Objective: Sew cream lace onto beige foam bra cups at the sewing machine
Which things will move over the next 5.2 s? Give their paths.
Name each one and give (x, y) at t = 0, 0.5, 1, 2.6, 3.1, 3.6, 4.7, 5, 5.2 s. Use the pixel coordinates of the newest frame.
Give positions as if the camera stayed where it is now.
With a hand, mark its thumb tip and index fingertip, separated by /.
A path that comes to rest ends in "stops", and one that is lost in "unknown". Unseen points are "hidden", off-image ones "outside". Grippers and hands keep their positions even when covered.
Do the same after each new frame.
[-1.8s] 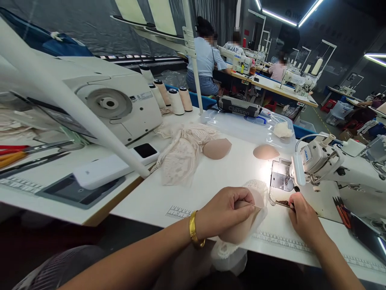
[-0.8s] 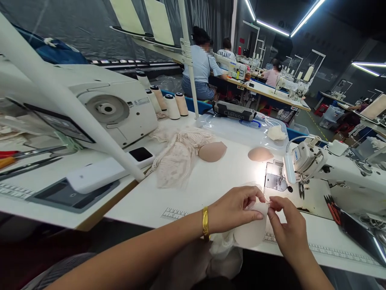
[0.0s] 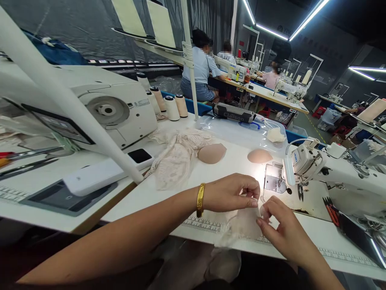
cream lace garment: (241, 226) (260, 202) (261, 200) (270, 182) (271, 183) (274, 186) (276, 188) (271, 206) (271, 202)
left hand: (258, 206)/(252, 205) (270, 193)/(269, 188) unknown
right hand: (262, 218)/(263, 222) (272, 209)/(271, 201) (284, 200)/(274, 196) (293, 195)/(289, 197) (283, 196)/(284, 189) (293, 197)/(294, 193) (297, 193)/(296, 201) (301, 228)/(282, 214) (295, 209)/(282, 202)

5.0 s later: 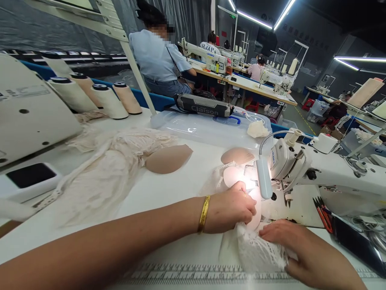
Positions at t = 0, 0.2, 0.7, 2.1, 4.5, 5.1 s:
cream lace garment: (249, 226) (249, 219) (250, 216) (251, 201) (161, 229) (190, 247)
black thread snips: (288, 199) hidden hidden hidden (288, 199) (239, 236)
right hand: (288, 252)/(261, 239) (280, 224)/(262, 219) (273, 223)/(260, 222) (281, 200)/(273, 192) (301, 200)/(286, 195) (241, 238)/(244, 236)

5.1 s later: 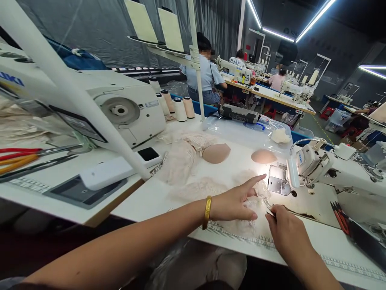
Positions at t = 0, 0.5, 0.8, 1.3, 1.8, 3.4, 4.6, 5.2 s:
cream lace garment: (238, 211) (232, 205) (233, 203) (241, 217) (251, 215) (242, 205) (228, 196) (222, 192)
black thread snips: (270, 210) (279, 207) (328, 218) stops
beige foam bra cup: (217, 153) (217, 153) (217, 153) (217, 153) (217, 153) (248, 172) hidden hidden
left hand: (255, 221)/(265, 177) (230, 191)/(244, 174) (246, 201)/(253, 188) (253, 193)/(254, 194) (255, 188)/(245, 192) (253, 165)/(249, 168) (261, 196)/(259, 200) (269, 195)/(263, 198)
right hand: (270, 215)/(271, 216) (284, 212)/(286, 214) (286, 205)/(277, 193) (274, 223)/(277, 199) (285, 197)/(284, 204) (282, 189)/(273, 196) (279, 197)/(275, 203) (286, 201)/(276, 199)

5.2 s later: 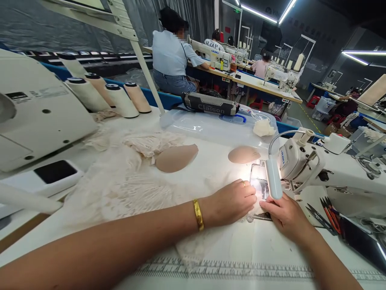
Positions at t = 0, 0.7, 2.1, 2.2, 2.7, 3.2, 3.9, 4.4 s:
cream lace garment: (187, 211) (196, 208) (198, 203) (192, 200) (206, 202) (196, 206) (197, 208) (197, 205)
beige foam bra cup: hidden hidden hidden hidden (238, 218) (252, 254) (257, 263) (254, 253)
right hand: (273, 208)/(260, 207) (273, 206)/(262, 204) (275, 200)/(269, 201) (271, 201)/(268, 200) (258, 216)/(265, 198) (263, 241)/(273, 216) (272, 244)/(286, 213) (266, 245)/(275, 218)

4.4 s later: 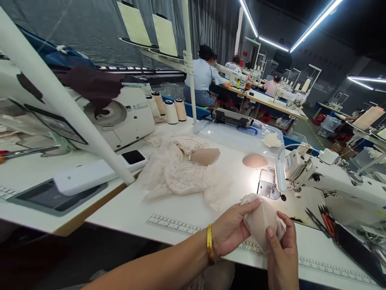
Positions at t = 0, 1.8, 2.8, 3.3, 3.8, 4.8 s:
cream lace garment: (220, 192) (189, 182) (210, 180) (198, 182) (186, 184) (217, 183)
beige foam bra cup: (263, 222) hidden (268, 202) hidden hidden (272, 205)
left hand: (261, 199)/(263, 203) (260, 225)/(254, 218) (258, 212)/(256, 213) unknown
right hand: (269, 230)/(277, 213) (259, 199)/(254, 194) (284, 204)/(271, 198) unknown

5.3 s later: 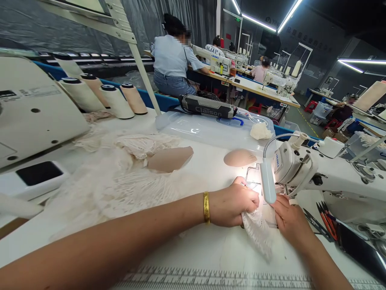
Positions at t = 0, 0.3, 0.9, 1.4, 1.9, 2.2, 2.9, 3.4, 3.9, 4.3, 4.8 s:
cream lace garment: (193, 192) (193, 192) (192, 190) (190, 190) (186, 189) (183, 191) (183, 208) (179, 216) (171, 217) (174, 218) (175, 217)
beige foam bra cup: (265, 211) (260, 207) (258, 199) (258, 199) (258, 196) (260, 196) (228, 255) (226, 268) (219, 275) (223, 274) (227, 278)
left hand: (248, 215)/(243, 219) (243, 215)/(241, 221) (239, 203)/(240, 212) (237, 203)/(241, 211) (240, 202)/(244, 210) (240, 203)/(244, 210) (225, 241)/(239, 229) (238, 260)/(238, 229) (233, 256)/(235, 227) (236, 260)/(236, 233) (237, 261)/(236, 232)
right hand: (279, 210)/(266, 201) (276, 214)/(262, 210) (272, 223)/(260, 223) (271, 221)/(261, 222) (276, 217)/(262, 216) (275, 216)/(261, 212) (237, 271)/(267, 221) (258, 274)/(256, 264) (272, 257)/(271, 271) (255, 269)/(252, 275) (286, 249)/(285, 259)

